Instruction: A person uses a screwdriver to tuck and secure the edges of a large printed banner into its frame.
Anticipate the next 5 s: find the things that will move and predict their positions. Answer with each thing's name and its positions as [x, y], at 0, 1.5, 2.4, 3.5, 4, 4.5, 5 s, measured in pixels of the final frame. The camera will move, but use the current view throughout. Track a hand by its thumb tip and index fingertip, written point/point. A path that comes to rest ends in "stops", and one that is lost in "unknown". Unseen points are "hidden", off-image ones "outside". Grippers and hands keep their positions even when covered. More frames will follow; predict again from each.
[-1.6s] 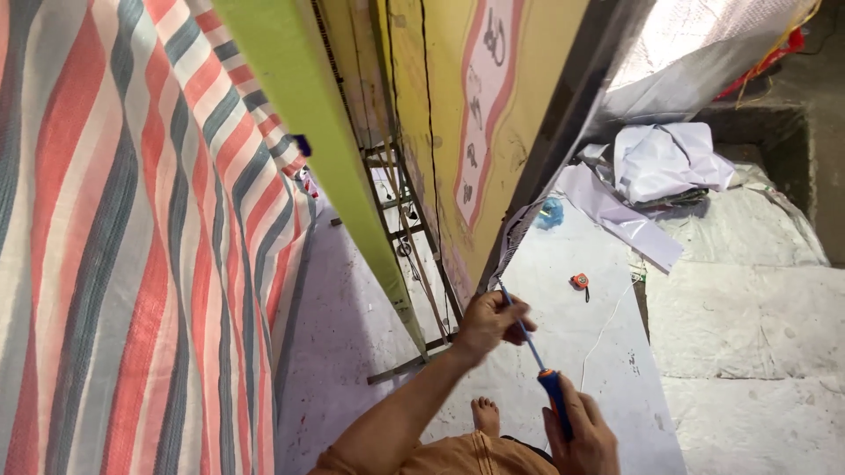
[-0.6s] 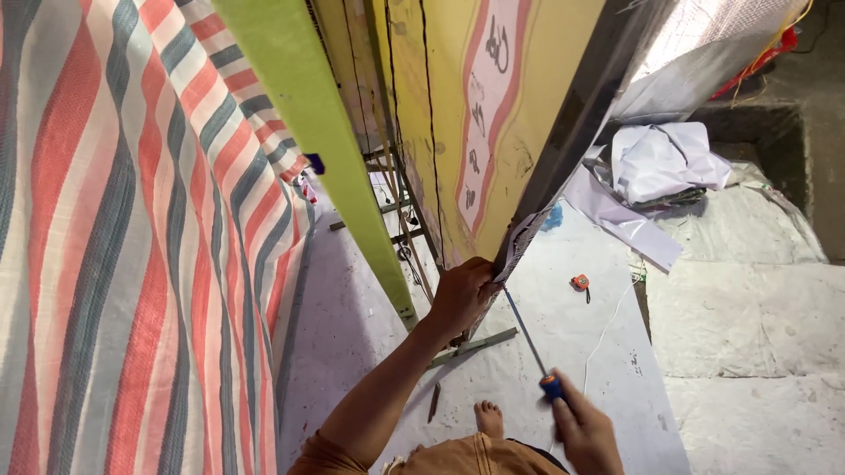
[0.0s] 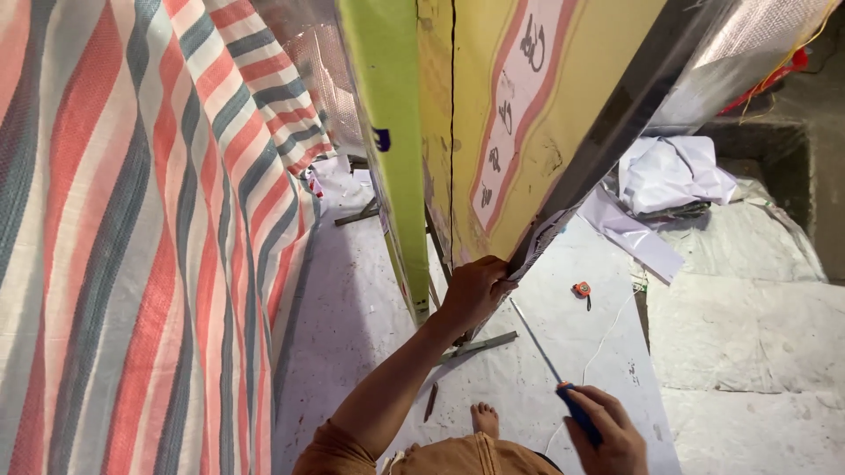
blue-handled screwdriver: [562, 388] [493, 403] [463, 415] [465, 422] [457, 420] [465, 415] [497, 431]
framed yellow banner panel: [518, 139] [510, 167] stops
left hand: [514, 284]/[514, 276] [422, 313]/[412, 305] [440, 333]/[450, 333] [440, 328]/[451, 332] [442, 328]/[449, 337] [444, 325]/[448, 333] [428, 320]/[445, 319]
right hand: [569, 415]/[570, 390] [506, 433]/[503, 414] [455, 459]/[470, 425] [474, 443]/[451, 425] [461, 443]/[450, 417] [457, 464]/[460, 416] outside/[487, 432]

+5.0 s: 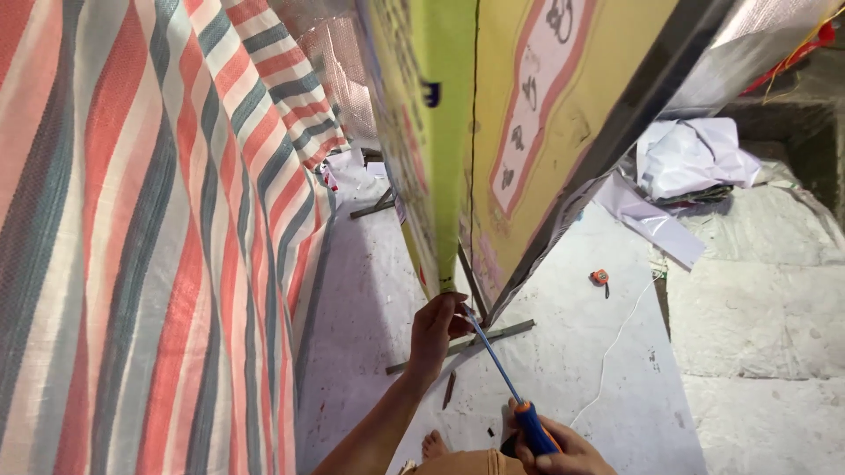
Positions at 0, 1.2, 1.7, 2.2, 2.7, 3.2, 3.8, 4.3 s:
blue-handled screwdriver: [522, 406] [602, 359] [601, 357] [603, 354] [599, 350] stops
framed yellow banner panel: [541, 139] [534, 119] [533, 118] [528, 120] [529, 120] [527, 122] [524, 125] [516, 123]
left hand: [451, 299]/[468, 298] [530, 279]/[521, 279] [528, 283]/[523, 281] [528, 282]/[523, 280] [529, 280]/[524, 279] [523, 280]/[516, 289] [525, 283]/[522, 280] [497, 307]/[502, 320]
right hand: [534, 451]/[511, 409] [604, 391]/[596, 366] [598, 388]/[594, 364] [598, 386]/[595, 360] [595, 382]/[592, 356] [595, 385]/[594, 358] stops

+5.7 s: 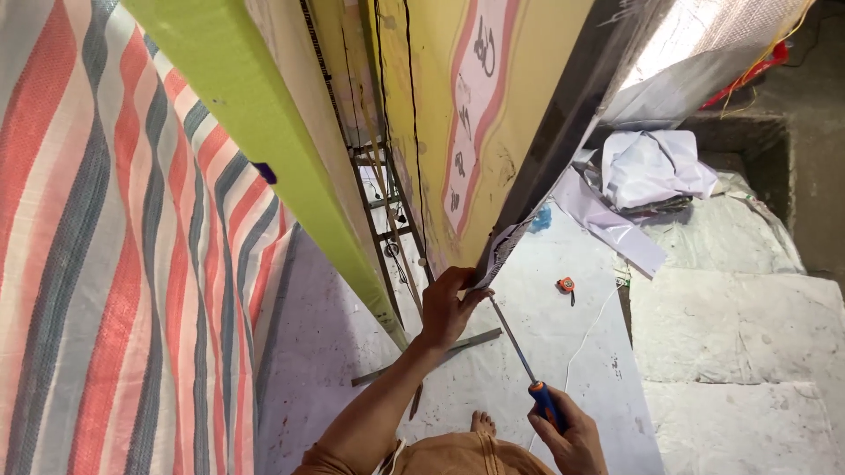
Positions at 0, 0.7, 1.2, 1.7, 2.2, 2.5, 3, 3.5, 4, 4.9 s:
left hand: [490, 288]/[480, 274] [489, 290]/[482, 275] [490, 292]/[483, 277] [488, 292]/[481, 276] [488, 293]/[482, 277] [489, 293]/[482, 276] [492, 292]/[485, 276] [484, 312]/[474, 300] [511, 336]/[519, 346] [516, 325]/[503, 340]
right hand: [534, 415]/[530, 394] [535, 414]/[533, 394] [542, 433]/[547, 383] [553, 412]/[555, 394] [546, 418]/[552, 398] [546, 412]/[535, 394] [533, 427]/[522, 412] [533, 416]/[518, 394] [523, 435]/[541, 397] [536, 429]/[546, 390]

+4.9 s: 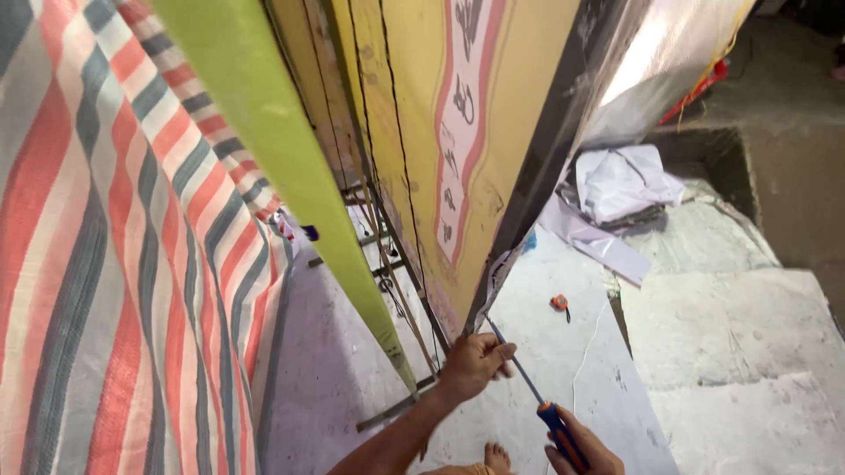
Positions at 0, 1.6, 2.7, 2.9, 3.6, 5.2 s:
blue-handled screwdriver: [544, 408] hidden [607, 371] [606, 379] [567, 398] hidden
framed yellow banner panel: [459, 165] [439, 67] [463, 104] [461, 114] [457, 160] [488, 123]
left hand: [519, 345]/[508, 361] outside [593, 180]/[530, 129] [549, 174]/[535, 139] [496, 322]/[476, 292] [490, 315]/[482, 297]

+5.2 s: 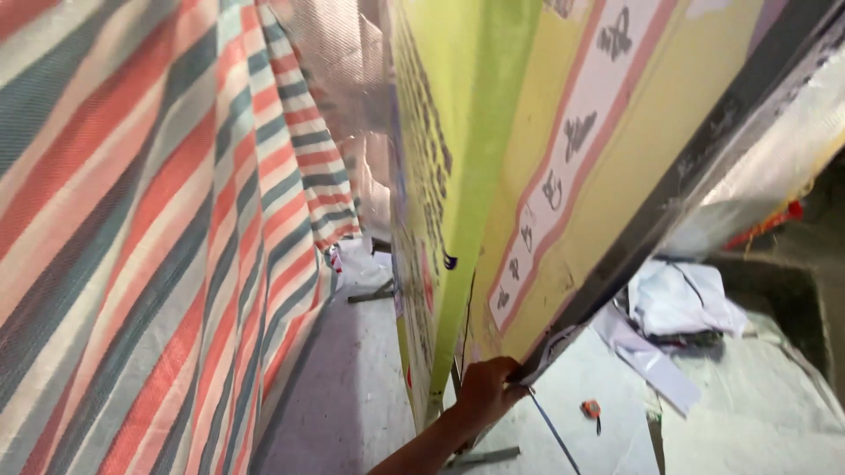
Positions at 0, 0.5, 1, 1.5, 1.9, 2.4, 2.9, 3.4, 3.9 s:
framed yellow banner panel: [561, 211] [564, 209] [547, 242] [539, 249] [540, 245] [542, 245] [543, 244] [474, 245] [379, 237]
left hand: [533, 392]/[527, 372] [533, 394]/[524, 368] [537, 397]/[526, 376] [529, 394]/[523, 374] [531, 391]/[525, 374] [532, 394]/[524, 376] [533, 396]/[524, 379] [483, 413]/[478, 398] [413, 410]/[404, 397]

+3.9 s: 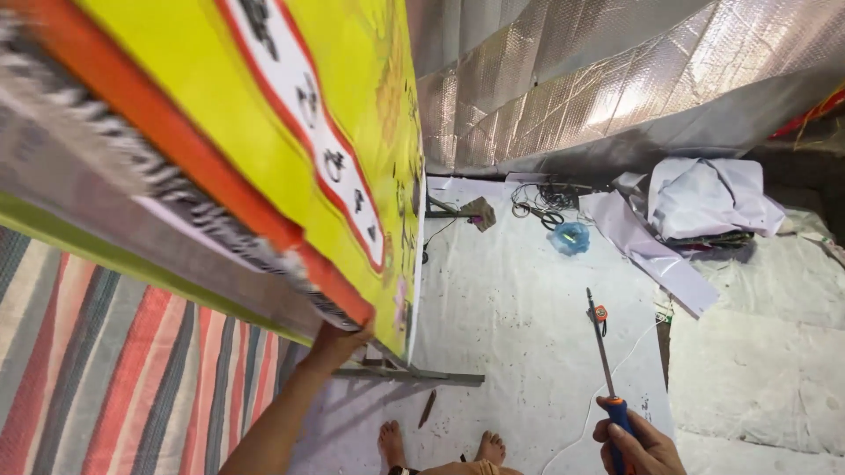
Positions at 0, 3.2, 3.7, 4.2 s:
blue-handled screwdriver: [614, 402] outside outside [433, 46]
framed yellow banner panel: [323, 152] [295, 57] [283, 65] [300, 10]
right hand: [612, 425]/[601, 403] outside unknown

